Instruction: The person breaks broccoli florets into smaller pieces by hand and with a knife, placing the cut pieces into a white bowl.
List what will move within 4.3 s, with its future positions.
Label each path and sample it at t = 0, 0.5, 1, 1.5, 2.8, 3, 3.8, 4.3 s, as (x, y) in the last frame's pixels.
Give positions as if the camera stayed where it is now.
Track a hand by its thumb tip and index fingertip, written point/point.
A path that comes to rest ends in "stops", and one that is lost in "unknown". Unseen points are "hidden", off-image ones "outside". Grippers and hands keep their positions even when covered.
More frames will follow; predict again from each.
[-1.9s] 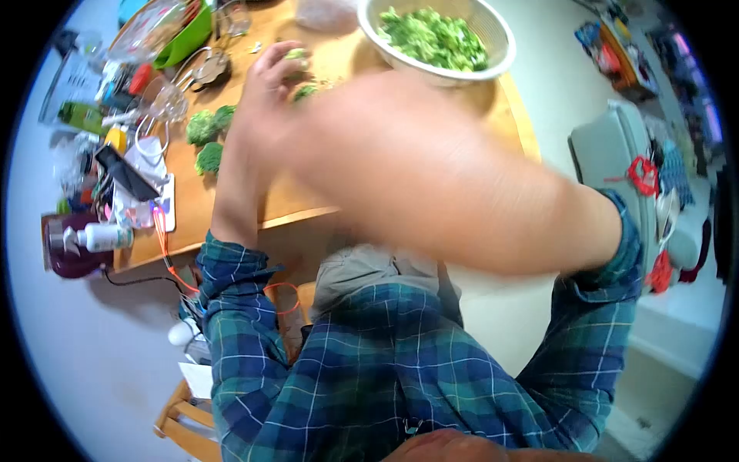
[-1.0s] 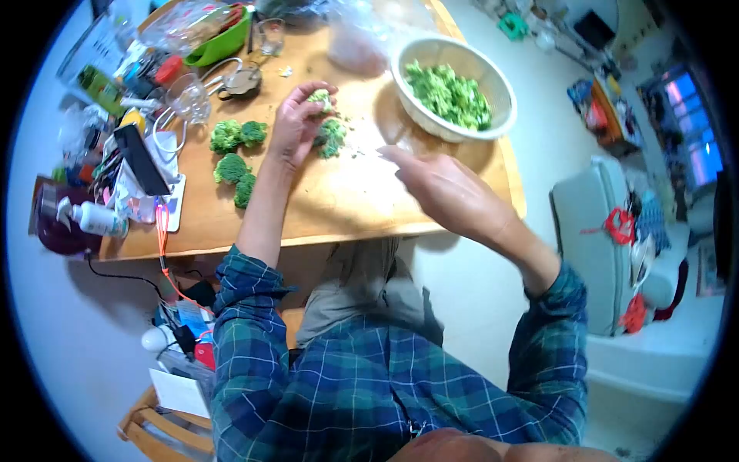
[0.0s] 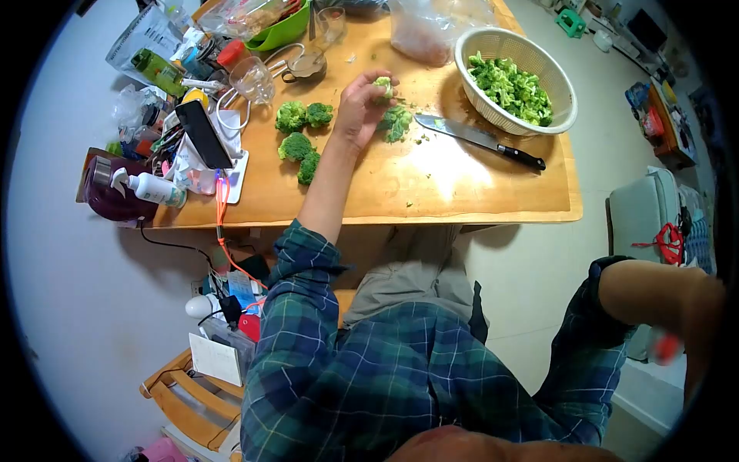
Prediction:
broccoli floret: (382, 87) (385, 88) (386, 89) (382, 87) (416, 70) stops
left hand: (381, 88)/(386, 75) (384, 90)/(388, 77) (385, 88)/(391, 75) (382, 89)/(386, 74) (409, 80)/(405, 67) (402, 83)/(400, 67) (402, 70)/(403, 69) (412, 81)/(404, 68)
right hand: (623, 251)/(695, 144) (657, 240)/(706, 163) (642, 203)/(668, 147) (630, 203)/(650, 160) (419, 75)/(419, 63) (414, 81)/(417, 64) (418, 83)/(413, 54) (418, 80)/(413, 62)

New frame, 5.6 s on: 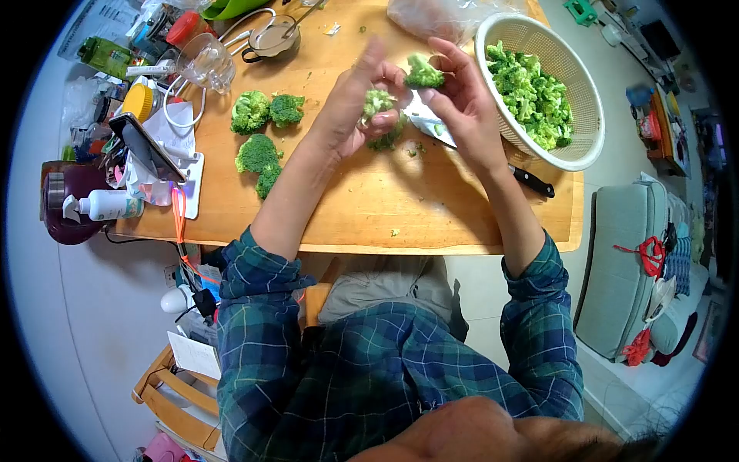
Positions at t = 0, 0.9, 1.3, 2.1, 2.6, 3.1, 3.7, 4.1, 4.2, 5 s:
black-handled kitchen knife: (471, 150) (471, 150) (471, 150) (502, 177) (604, 223) (500, 131) (498, 110) (592, 140) (581, 147) (598, 140)
broccoli floret: (423, 74) (413, 77) (425, 74) (422, 66) (589, 56) (481, 84) hidden hidden hidden hidden
left hand: (369, 41)/(400, 82) (409, 87)/(410, 79) (379, 68)/(398, 70) (415, 69)/(416, 64) (585, 49)/(574, 31) (461, 89)/(467, 76) (492, 113)/(505, 104) (559, 121)/(562, 124) (570, 129)/(571, 127) (576, 131)/(577, 127)
right hand: (431, 85)/(428, 50) (424, 88)/(417, 75) (441, 76)/(427, 68) (517, 199)/(523, 186) (595, 246)/(586, 236) (513, 161)/(527, 120) (524, 144)/(538, 91) (599, 180)/(615, 147) (591, 184)/(609, 148) (600, 180)/(616, 150)

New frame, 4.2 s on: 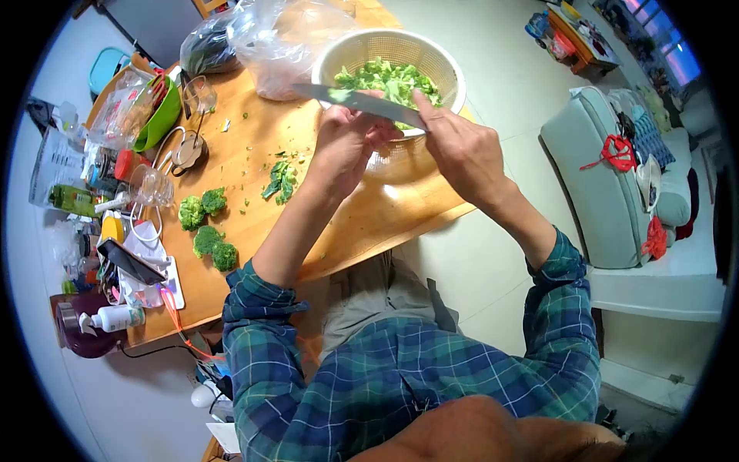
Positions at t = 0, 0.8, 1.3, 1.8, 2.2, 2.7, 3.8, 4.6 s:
black-handled kitchen knife: (390, 111) (420, 93) (378, 108) (387, 69) (374, 79) (378, 66) (398, 72) (389, 79)
broccoli floret: hidden hidden (391, 95) (381, 96) (374, 97) (376, 94) hidden hidden
left hand: (379, 104)/(386, 101) (384, 102)/(390, 98) (380, 107)/(381, 93) (381, 107)/(384, 92) (367, 98)/(372, 86) (368, 97)/(369, 81) (374, 96)/(370, 89) (365, 93)/(362, 83)
right hand: (435, 129)/(421, 93) (454, 120)/(446, 87) (418, 125)/(406, 86) (414, 103)/(397, 93) (389, 102)/(385, 89) (388, 87)/(387, 89) (400, 78)/(399, 98) (389, 88)/(383, 95)

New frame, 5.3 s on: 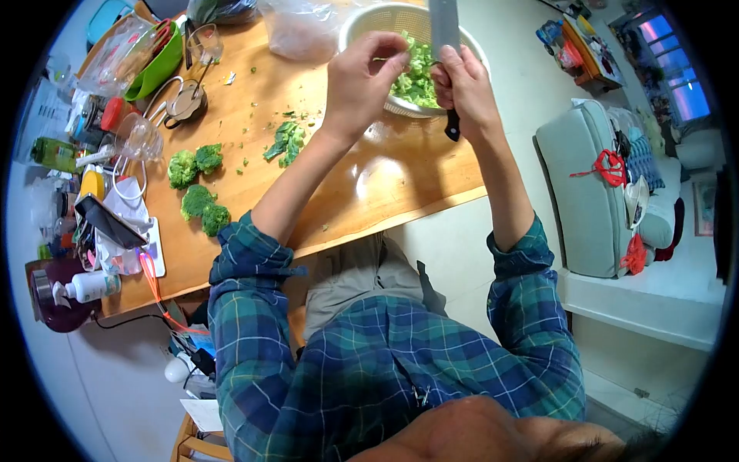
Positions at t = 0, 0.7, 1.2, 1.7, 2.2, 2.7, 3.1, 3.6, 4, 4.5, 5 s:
black-handled kitchen knife: (446, 44) (432, 121) (382, 142) (332, 115) (391, 126) stops
large broccoli floret: (197, 202) (197, 202) (186, 162) (253, 58) (299, 71) (311, 80) (314, 89) (301, 80) (312, 96) (305, 99) (302, 95)
left hand: (405, 59)/(408, 45) (167, 219)/(161, 199) (163, 189)/(159, 173) (234, 65)/(228, 46) (281, 89)/(281, 62) (246, 79)/(260, 69) (284, 83)/(293, 88) (290, 92)/(279, 71) (303, 107)/(294, 86) (301, 97)/(289, 84) (307, 27)/(293, 8)
right hand: (443, 48)/(434, 50) (441, 147)/(422, 137) (389, 167)/(373, 157) (357, 138)/(350, 117) (299, 68)/(291, 55) (317, 69)/(299, 53) (303, 101)/(290, 59) (311, 72)/(294, 70) (312, 74)/(294, 84) (315, 79)/(297, 85) (323, 76)/(306, 91)

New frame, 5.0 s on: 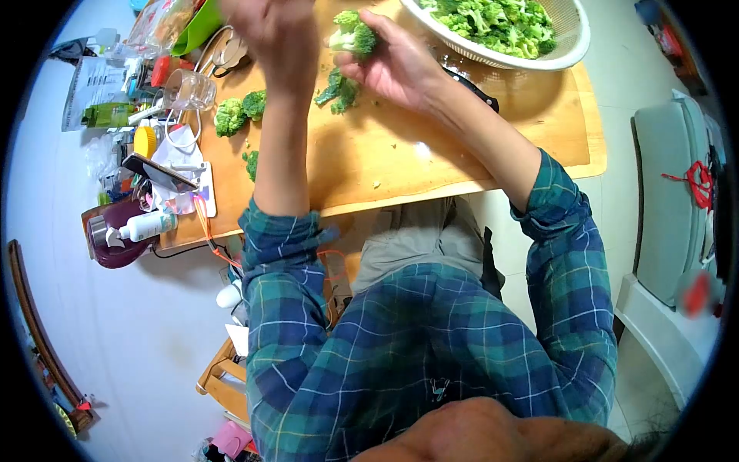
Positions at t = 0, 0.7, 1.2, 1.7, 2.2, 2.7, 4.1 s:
black-handled kitchen knife: (460, 80) (460, 80) (421, 70) (385, 149) (316, 170) (314, 156) (337, 149)
large broccoli floret: (352, 35) (344, 29) (289, 55) (329, 130) (346, 148) (343, 144) (304, 139)
left hand: outside (315, 40)/(323, 34) (271, 65)/(279, 35) (345, 151)/(305, 119) (361, 160)/(323, 147) (354, 163)/(329, 148) (359, 149)/(353, 139)
right hand: (368, 12)/(348, 31) (333, 33)/(348, 15) (461, 102)/(457, 79) (420, 179)/(420, 139) (373, 174)/(359, 140) (358, 154)/(359, 130) (376, 153)/(371, 140)

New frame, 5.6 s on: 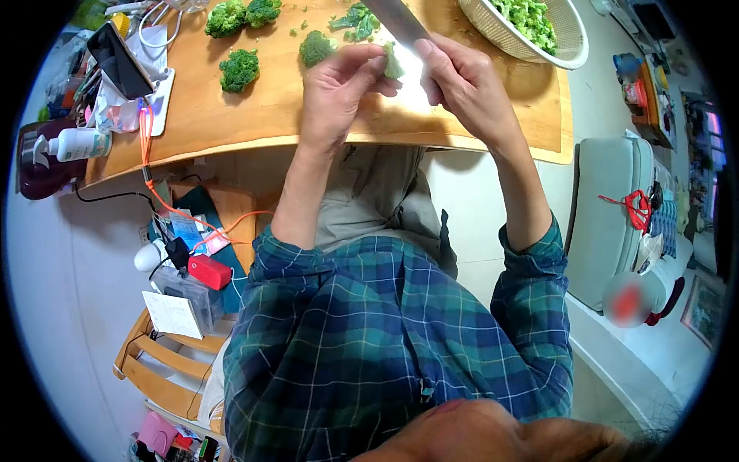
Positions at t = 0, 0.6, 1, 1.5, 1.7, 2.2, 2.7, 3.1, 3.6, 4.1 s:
black-handled kitchen knife: (406, 28) (412, 39) (415, 39) (405, 39) (420, 36) (390, 42) (405, 38) (391, 41) (415, 27) (601, 72)
small broccoli piece: (391, 61) (382, 59) (378, 57) (379, 57) (379, 56) (377, 59) (376, 53) (375, 53) (396, 50) hidden
left hand: (379, 62)/(383, 50) (387, 68)/(387, 43) (386, 68)/(387, 42) (386, 68)/(385, 42) (387, 67)/(387, 41) (383, 68)/(382, 45) (381, 65)/(382, 41) (378, 66)/(374, 42) (405, 55)/(403, 24) outside
right hand: (419, 48)/(400, 43) (419, 47)/(398, 58) (426, 50)/(415, 78) (416, 57)/(415, 84) (422, 54)/(417, 77) (408, 62)/(396, 65) (412, 58)/(402, 61) (399, 65)/(392, 59) (429, 51)/(431, 41) (596, 67)/(581, 71)

